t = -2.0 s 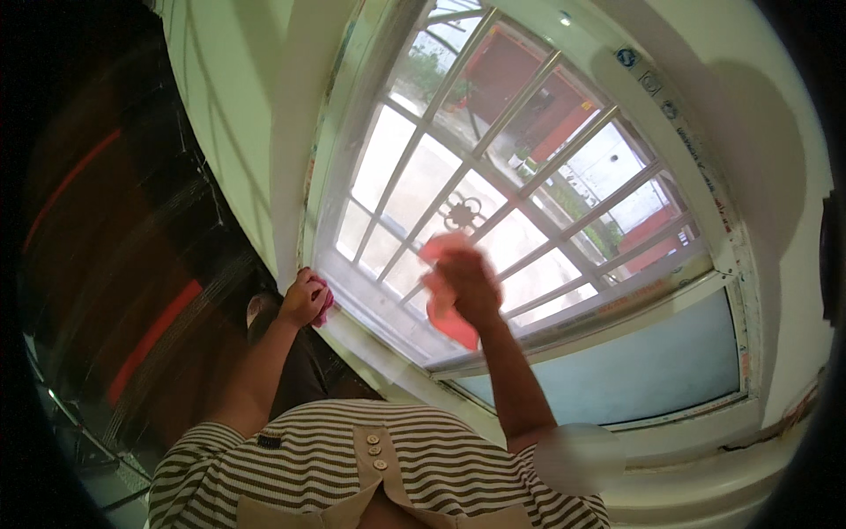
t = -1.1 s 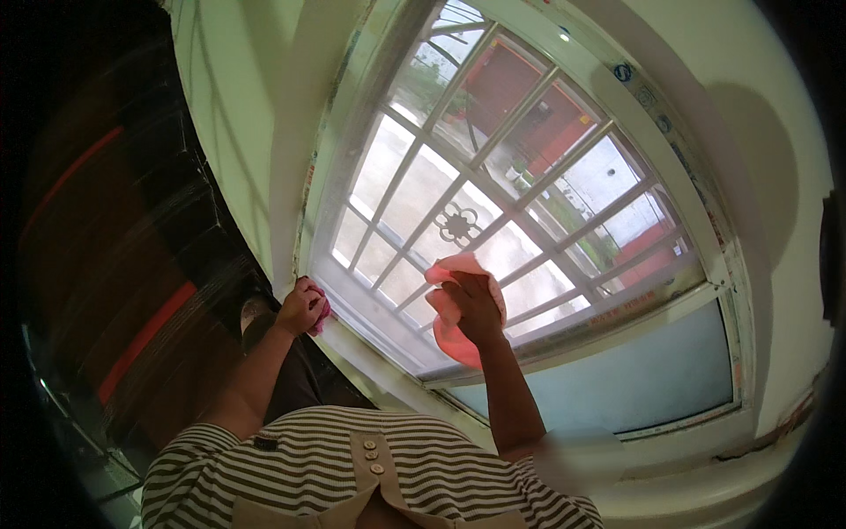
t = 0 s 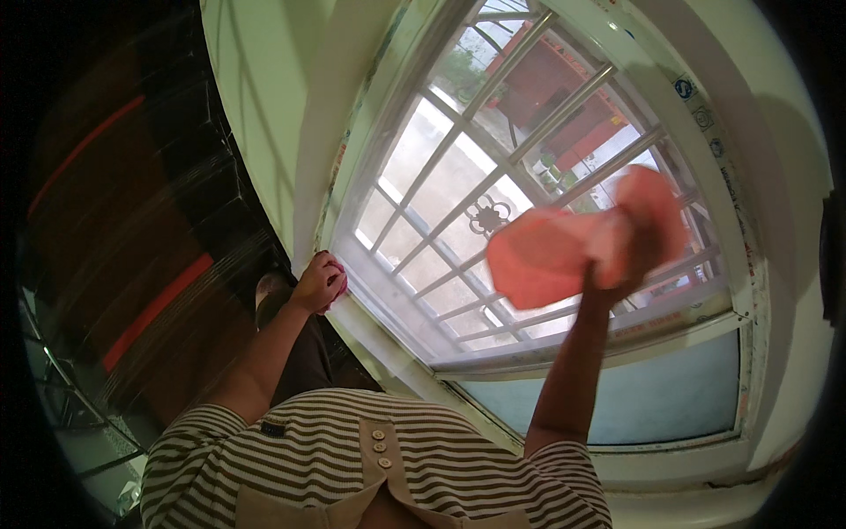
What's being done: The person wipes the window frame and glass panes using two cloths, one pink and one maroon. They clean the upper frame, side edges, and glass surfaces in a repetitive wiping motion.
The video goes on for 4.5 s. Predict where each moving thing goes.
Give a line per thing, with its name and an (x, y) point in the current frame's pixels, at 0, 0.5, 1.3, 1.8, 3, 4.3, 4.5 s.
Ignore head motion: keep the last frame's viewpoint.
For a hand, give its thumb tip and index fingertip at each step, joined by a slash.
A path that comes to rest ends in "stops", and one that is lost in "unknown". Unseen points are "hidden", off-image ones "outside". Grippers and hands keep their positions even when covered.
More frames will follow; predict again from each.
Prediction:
pink cloth: (579, 245) (451, 293) (456, 301) (589, 241) (445, 287) (513, 159) (423, 226)
right hand: (611, 224)/(626, 210) (445, 284)/(441, 267) (450, 288)/(442, 272) (612, 218)/(639, 201) (435, 279)/(431, 261) (530, 136)/(532, 117) (417, 204)/(408, 191)

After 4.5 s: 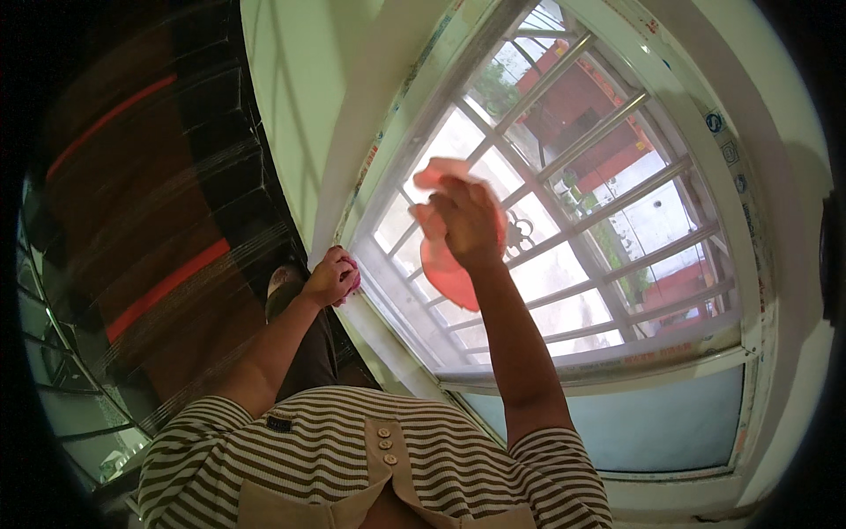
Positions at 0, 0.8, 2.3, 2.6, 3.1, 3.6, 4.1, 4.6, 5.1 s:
pink cloth: (447, 235) (441, 274) (467, 352) (464, 380) (480, 400) (479, 417) (507, 422) (509, 425) (546, 484)
maroon cloth: (349, 276) (350, 275) (349, 290) (349, 298) (341, 302) (344, 307) stops
sliding mesh window screen: (555, 221) (555, 221) (555, 221) (555, 221) (555, 221) (555, 221) (554, 249) (568, 269) (626, 380)
left hand: (355, 274)/(350, 275) (357, 270)/(352, 272) (357, 284)/(352, 285) (354, 285)/(349, 285) (349, 285)/(345, 283) (349, 288)/(344, 285) (347, 286)/(343, 284) (353, 289)/(348, 288) (357, 295)/(351, 294)
right hand: (443, 213)/(435, 199) (434, 254)/(427, 242) (469, 330)/(468, 319) (470, 357)/(471, 345) (494, 385)/(500, 380) (489, 399)/(499, 379) (528, 391)/(535, 372) (540, 400)/(544, 393) (581, 460)/(589, 457)

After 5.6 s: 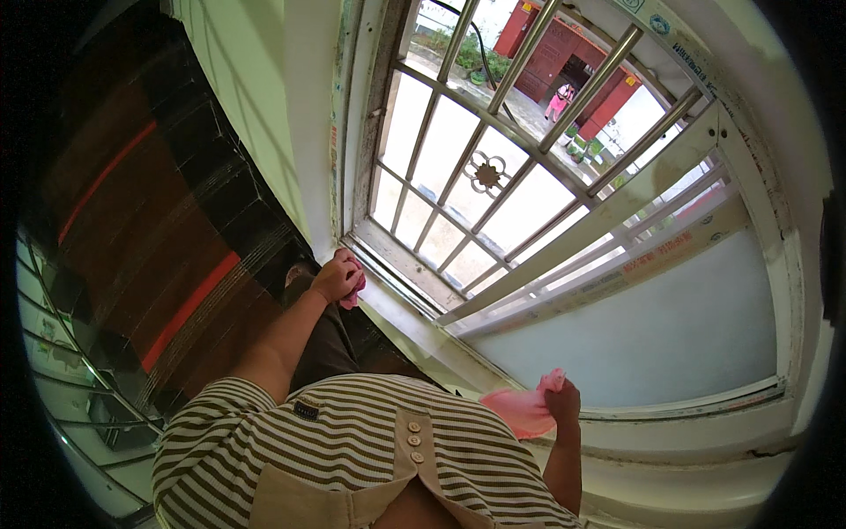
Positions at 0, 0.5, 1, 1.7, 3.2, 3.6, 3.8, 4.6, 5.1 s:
pink cloth: (526, 406) (515, 397) (490, 413) (541, 279) stops
maroon cloth: (353, 283) (431, 207) (488, 163) (490, 165) (486, 164) (489, 167) (493, 168) (527, 198) (537, 168)
left hand: (360, 273)/(356, 274) (448, 178)/(446, 169) (531, 136)/(528, 126) (531, 145)/(523, 142) (519, 136)/(520, 135) (524, 136)/(524, 138) (529, 135)/(530, 136) (565, 178)/(572, 176) (566, 186)/(571, 178)
right hand: (549, 385)/(554, 386) (538, 384)/(547, 380) (491, 416)/(503, 414) (569, 263)/(587, 247) (567, 262)/(582, 251) stops

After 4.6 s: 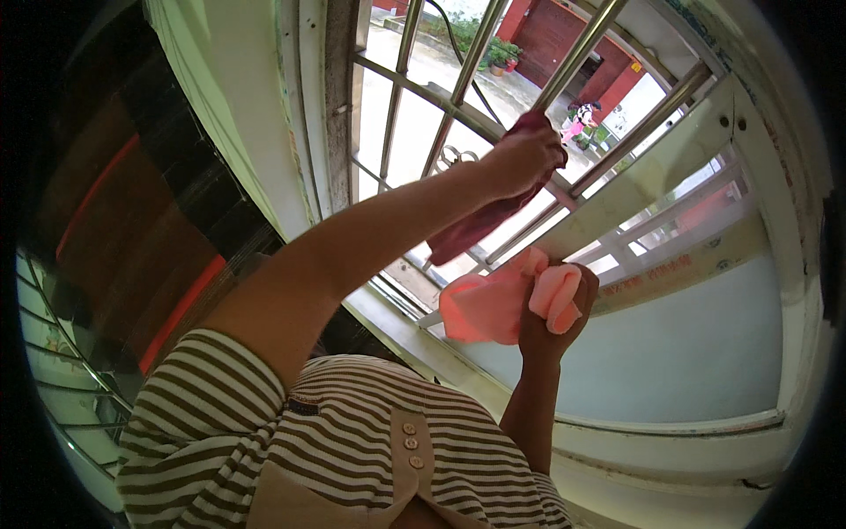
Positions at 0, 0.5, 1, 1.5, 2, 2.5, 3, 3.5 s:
pink cloth: (509, 299) (506, 302) (506, 301) (513, 302) (512, 303) (529, 323) (521, 324) (519, 327)
maroon cloth: (502, 198) (516, 162) (434, 169) (472, 152) (452, 169) (374, 240) (426, 187) (428, 214)
left hand: (546, 175)/(554, 171) (549, 182)/(556, 173) (479, 115)/(486, 109) (513, 122)/(511, 121) (501, 135)/(505, 130) (356, 208)/(368, 202) (404, 171)/(421, 165) (450, 238)/(453, 221)
right hand: (539, 277)/(554, 269) (542, 278)/(554, 269) (538, 277)/(551, 268) (543, 284)/(566, 273) (543, 278)/(564, 269) (558, 300)/(582, 294) (561, 303)/(575, 299) (566, 312)/(580, 305)

